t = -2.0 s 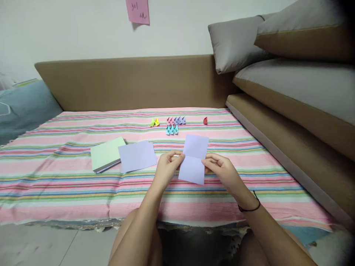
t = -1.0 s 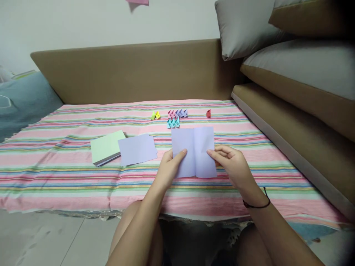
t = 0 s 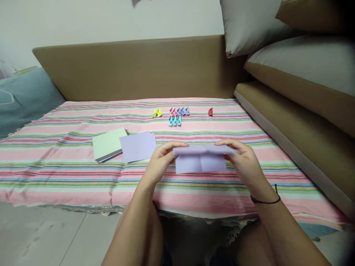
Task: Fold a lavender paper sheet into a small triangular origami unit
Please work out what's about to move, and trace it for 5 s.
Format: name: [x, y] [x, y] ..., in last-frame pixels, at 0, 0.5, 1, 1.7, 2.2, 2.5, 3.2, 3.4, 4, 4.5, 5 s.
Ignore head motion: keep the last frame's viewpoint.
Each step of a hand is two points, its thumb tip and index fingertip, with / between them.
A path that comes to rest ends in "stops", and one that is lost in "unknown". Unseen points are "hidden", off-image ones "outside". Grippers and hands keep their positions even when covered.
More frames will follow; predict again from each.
lavender paper sheet: [201, 157] [200, 167] [206, 166] [206, 162] [201, 161] [196, 154] [201, 144] [199, 145] [198, 168] [202, 169] [193, 153]
left hand: [181, 151]/[187, 147] [193, 158]/[193, 157] [192, 157]/[190, 159] [188, 150]/[185, 153] [187, 152]/[186, 152] [180, 145]/[179, 149] [186, 150]/[183, 142] [182, 146]/[181, 141] [197, 157]/[197, 162] [195, 159]/[193, 156] [188, 145]/[185, 149]
right hand: [221, 147]/[217, 146] [208, 155]/[208, 147] [216, 148]/[215, 146] [215, 147]/[213, 146] [223, 141]/[210, 150] [211, 154]/[206, 148] [216, 149]/[216, 139] [216, 149]/[217, 140] [207, 152]/[206, 154] [206, 154]/[205, 156] [203, 151]/[197, 153]

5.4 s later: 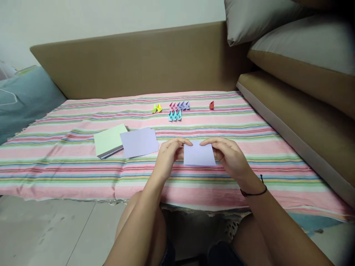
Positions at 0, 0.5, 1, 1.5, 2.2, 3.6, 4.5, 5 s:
lavender paper sheet: [199, 154] [198, 154] [198, 159] [190, 165] [198, 158] [198, 172] stops
left hand: [184, 142]/[191, 147] [196, 150]/[191, 139] [192, 155]/[189, 152] [189, 147]/[187, 152] [190, 148]/[192, 144] [192, 162]/[197, 165] [197, 179]/[197, 167] [191, 179]/[200, 166]
right hand: [211, 143]/[201, 145] [201, 146]/[203, 144] [200, 146]/[200, 148] [197, 155]/[197, 159] [207, 154]/[205, 155] [204, 162]/[204, 154] [208, 177]/[199, 170] [213, 183]/[203, 176]

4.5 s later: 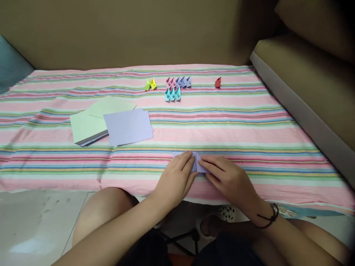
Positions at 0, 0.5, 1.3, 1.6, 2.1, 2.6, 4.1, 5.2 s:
lavender paper sheet: [198, 163] [197, 164] [197, 164] [198, 164] [200, 161] [202, 165] hidden [174, 211]
left hand: [197, 172]/[197, 157] [189, 171]/[201, 157] [192, 170]/[198, 155] [194, 167]/[199, 154] [203, 167]/[200, 151] [202, 168]/[201, 151] unknown
right hand: [209, 169]/[199, 161] [215, 176]/[204, 168] [213, 177]/[203, 169] [212, 174]/[203, 170] [212, 174]/[203, 168] [213, 173]/[205, 163] unknown

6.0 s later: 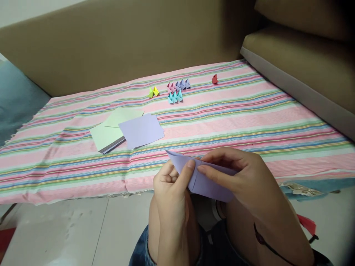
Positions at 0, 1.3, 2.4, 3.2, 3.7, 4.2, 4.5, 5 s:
lavender paper sheet: [202, 180] [206, 182] [207, 182] [211, 188] [210, 186] [209, 185] [208, 183] [205, 181]
left hand: [194, 159]/[193, 163] [202, 161]/[200, 162] [202, 161]/[201, 165] [197, 160]/[198, 164] [197, 161]/[198, 164] [197, 161]/[198, 164] [203, 164]/[198, 162] [203, 162]/[200, 162]
right hand: [199, 167]/[202, 163] [204, 170]/[204, 171] [206, 168]/[205, 170] [207, 170]/[207, 175] [206, 171]/[207, 174] [209, 170]/[208, 175] [208, 169]/[206, 173] [204, 170]/[203, 173]

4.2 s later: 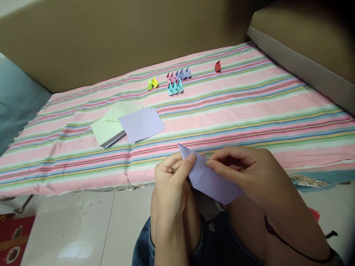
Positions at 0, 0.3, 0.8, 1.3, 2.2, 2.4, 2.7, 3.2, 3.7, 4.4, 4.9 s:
lavender paper sheet: [208, 177] [207, 176] [204, 173] [205, 173] [207, 179] [208, 178] [208, 180] [207, 180] [208, 179] [204, 181] [205, 165]
left hand: [196, 154]/[197, 156] [202, 156]/[198, 154] [202, 154]/[199, 154] [203, 154]/[200, 154] [190, 152]/[189, 154] [189, 152]/[186, 155] [184, 151]/[184, 153] [180, 151]/[181, 154] [174, 149]/[185, 154] [180, 149]/[181, 147] [160, 128]/[167, 124]
right hand: [208, 163]/[207, 168] [207, 162]/[206, 165] [204, 162]/[203, 166] [205, 159]/[203, 165] [207, 165]/[206, 169] [207, 166]/[205, 170] [205, 168]/[201, 168] [207, 172]/[202, 168] [207, 169]/[203, 169] [203, 167]/[201, 171] [203, 149]/[203, 155]

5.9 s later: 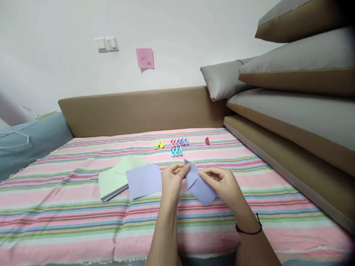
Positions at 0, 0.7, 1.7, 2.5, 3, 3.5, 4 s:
lavender paper sheet: [199, 184] [194, 188] [196, 190] [204, 184] [205, 180] [204, 176] [199, 176]
left hand: [192, 164]/[191, 166] [182, 161]/[181, 161] [183, 160]/[185, 163] [198, 171]/[195, 174] [196, 176]/[194, 174] [195, 177]/[193, 169] [192, 167]/[192, 168]
right hand: [199, 172]/[197, 176] [192, 176]/[191, 180] [194, 177]/[193, 181] [202, 170]/[201, 174] [205, 167]/[204, 171] [208, 164]/[206, 167] [205, 165]/[204, 159]

